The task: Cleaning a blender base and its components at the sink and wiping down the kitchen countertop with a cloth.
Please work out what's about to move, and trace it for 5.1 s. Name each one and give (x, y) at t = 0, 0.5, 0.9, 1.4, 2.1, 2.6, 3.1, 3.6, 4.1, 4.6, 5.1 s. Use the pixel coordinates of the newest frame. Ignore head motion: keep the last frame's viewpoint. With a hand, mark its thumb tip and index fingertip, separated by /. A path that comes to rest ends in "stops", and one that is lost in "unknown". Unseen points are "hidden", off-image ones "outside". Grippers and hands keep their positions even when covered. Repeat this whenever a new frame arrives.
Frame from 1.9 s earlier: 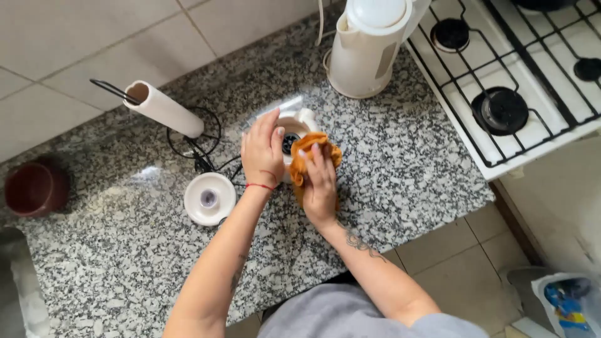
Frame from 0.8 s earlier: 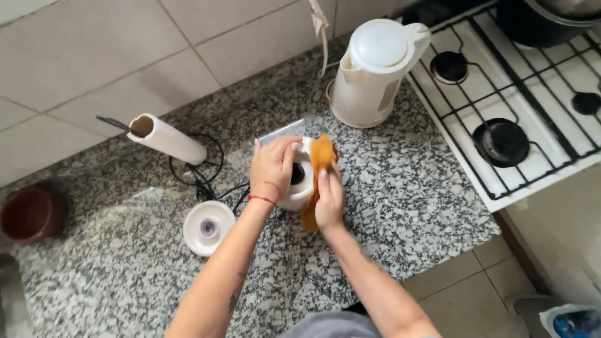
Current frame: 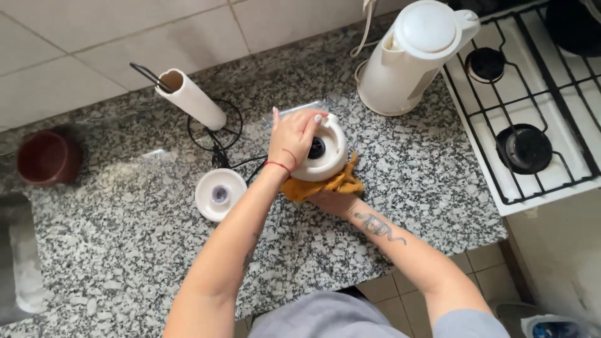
orange cloth: (322, 185) (393, 195) (344, 265) (293, 272) (303, 235) (293, 195) (295, 171) (299, 157) (289, 185) (290, 186) (296, 176)
white blender base: (317, 150) (317, 157) (313, 173) (313, 173) (334, 187) (324, 181) (316, 183) (315, 182) (320, 175) (323, 173) (325, 171)
left hand: (320, 115)/(328, 113) (322, 117)/(325, 101) (346, 269)/(347, 253) (282, 270)/(274, 262) (323, 248)/(302, 225) (304, 190)/(292, 172) (306, 162)/(301, 148) (307, 133)/(305, 126) (305, 173)/(291, 164) (309, 181)/(298, 168) (305, 155)/(294, 149)
right hand: (318, 186)/(301, 169) (395, 206)/(381, 189) (393, 252)/(394, 243) (367, 254)/(337, 256) (336, 207)/(321, 141) (317, 176)/(312, 141) stops

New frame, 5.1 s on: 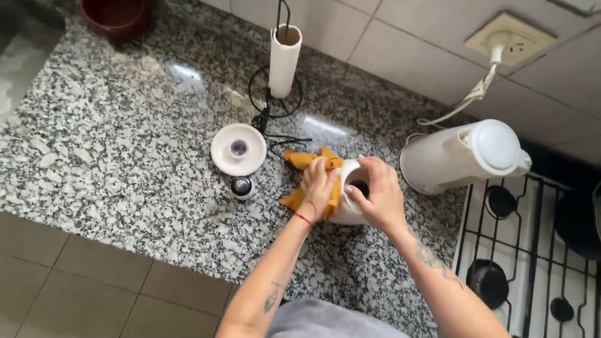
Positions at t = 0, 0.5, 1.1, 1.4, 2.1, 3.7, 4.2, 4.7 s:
orange cloth: (315, 178) (309, 184) (355, 158) (337, 160) (309, 227) (399, 258) (274, 309) (314, 234)
white blender base: (353, 192) (352, 191) (358, 177) (347, 185) (344, 195) (371, 178) stops
black power cord: (282, 140) (282, 140) (282, 140) (282, 140) (282, 140) (301, 232) outside (177, 322)
left hand: (336, 168)/(327, 156) (334, 204)/(325, 182) (356, 172)/(365, 177) (352, 155)/(352, 155) (323, 250)/(327, 234) (248, 292)/(245, 283) outside unknown
right hand: (344, 189)/(360, 161) (355, 187)/(365, 159) (357, 178)/(374, 144) (351, 176)/(365, 147) (351, 178)/(361, 155) (411, 230)/(411, 207) (269, 313)/(284, 305) (323, 230)/(314, 218)

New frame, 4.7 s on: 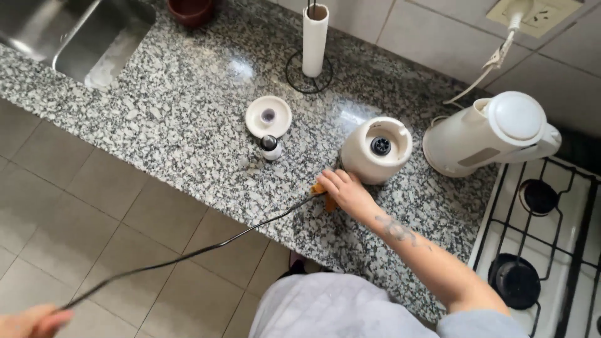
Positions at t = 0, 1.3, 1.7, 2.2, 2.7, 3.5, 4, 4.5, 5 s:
orange cloth: (324, 195) (410, 195) (367, 111) (386, 172) (327, 150) (373, 223) (353, 200) (303, 193) (424, 268)
white blender base: (376, 150) (367, 159) (329, 173) (317, 183) (326, 166) (358, 142) (355, 111) (362, 98) (358, 102)
black power cord: (202, 250) (341, 179) (283, 190) (268, 199) (279, 182) (341, 155) (326, 113) (332, 114) (309, 130)
right hand: (333, 194)/(325, 180) (396, 190)/(401, 167) (360, 114)/(363, 109) (393, 168)/(384, 152) (332, 160)/(321, 147) (370, 223)/(360, 213) (344, 206)/(351, 185) (301, 194)/(293, 182) (425, 265)/(432, 249)

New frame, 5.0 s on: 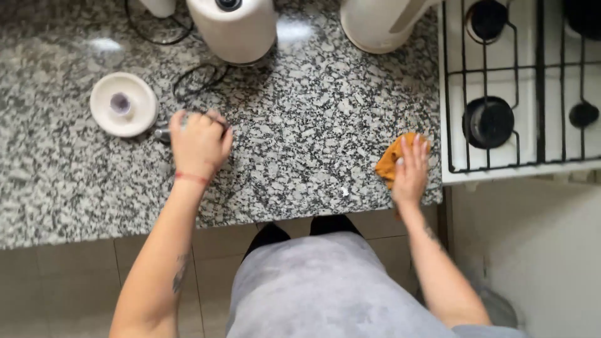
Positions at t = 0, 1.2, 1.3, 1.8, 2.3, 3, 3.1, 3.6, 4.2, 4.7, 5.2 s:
orange cloth: (396, 160) (135, 202) (162, 183) (300, 172) (404, 194) (223, 243) (216, 255) (268, 223) (295, 167) (343, 113) (250, 13)
black power cord: (199, 83) (176, 81) (180, 82) (187, 90) (175, 90) stops
round white blender lid: (123, 104) (72, 78) (75, 78) (82, 78) stops
small white spray bottle with black top: (169, 135) (123, 102) (124, 104) (120, 100) stops
left hand: (229, 130)/(222, 128) (125, 119)/(121, 110) (127, 120)/(123, 110) (159, 139)/(148, 135) (124, 191)/(126, 185) (194, 238)/(186, 229) (176, 258)/(166, 256) (258, 224)/(243, 205) (272, 171)/(271, 158) (234, 142)/(236, 124) outside
right hand: (396, 156)/(396, 137) (138, 191)/(116, 190) (166, 179)/(140, 169) (318, 171)/(315, 160) (406, 194)/(401, 180) (239, 224)/(231, 207) (254, 225)/(248, 207) (297, 208)/(275, 206) (301, 192)/(290, 143) (349, 120)/(356, 86) (237, 6)/outside

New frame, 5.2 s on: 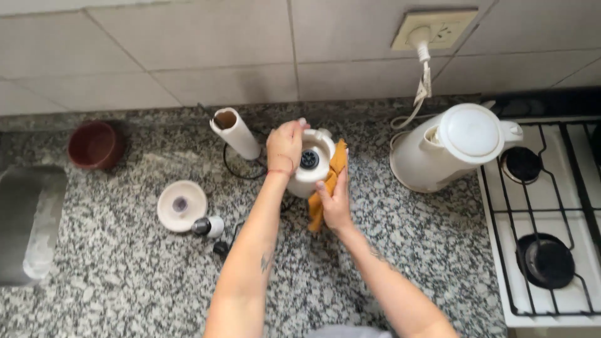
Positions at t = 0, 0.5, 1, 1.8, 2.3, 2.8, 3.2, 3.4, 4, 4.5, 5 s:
orange cloth: (329, 183) (334, 170) (337, 168) (332, 176) (343, 196) (310, 126) (300, 153) (336, 153) (364, 237) (348, 181) (372, 203)
white blender base: (309, 163) (311, 161) (313, 162) (315, 160) (315, 162) (320, 170) (320, 177) (321, 176) (323, 182) (324, 177) (331, 175)
left hand: (302, 122)/(308, 130) (309, 131)/(309, 129) (313, 131)/(308, 132) (306, 130)/(305, 132) (321, 125)/(318, 132) (299, 163)/(283, 145) (334, 200)/(297, 178) (328, 201)/(307, 178) (323, 196)/(302, 167) (331, 152)/(330, 141) (335, 151)/(342, 143)
right hand: (321, 181)/(337, 154) (347, 158)/(334, 155) (348, 154)/(337, 146) (327, 179)/(339, 160) (351, 182)/(344, 184) (312, 149)/(311, 140) (295, 145)/(295, 162) (333, 144)/(324, 150) (374, 208)/(364, 207) (354, 167)/(350, 171) (383, 176)/(367, 179)

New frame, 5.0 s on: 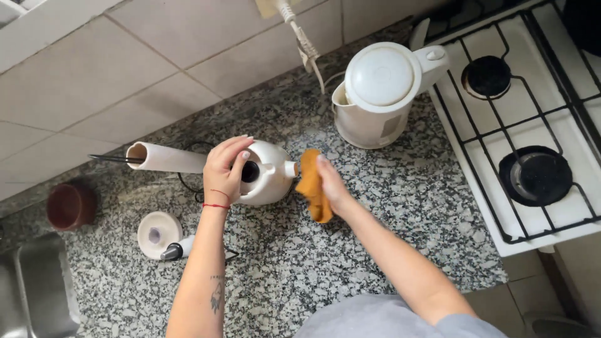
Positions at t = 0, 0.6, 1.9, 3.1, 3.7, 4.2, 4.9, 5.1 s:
orange cloth: (314, 185) (320, 202) (302, 220) (299, 195) (247, 128) (291, 161) (400, 225) (398, 204)
white blender base: (260, 173) (262, 173) (258, 172) (256, 171) (251, 172) (258, 174) (265, 196) (263, 196)
left hand: (248, 151)/(252, 140) (247, 150)/(253, 140) (245, 150)/(251, 141) (241, 146)/(247, 139) (235, 149)/(238, 136) (238, 148)/(240, 143) (244, 165)/(265, 169) (195, 180)/(207, 169)
right hand: (310, 157)/(308, 159) (307, 194)/(309, 180) (291, 209)/(293, 197) (299, 179)/(292, 160) (260, 155)/(251, 135) (291, 153)/(283, 145) (382, 242)/(375, 218) (362, 211)/(355, 187)

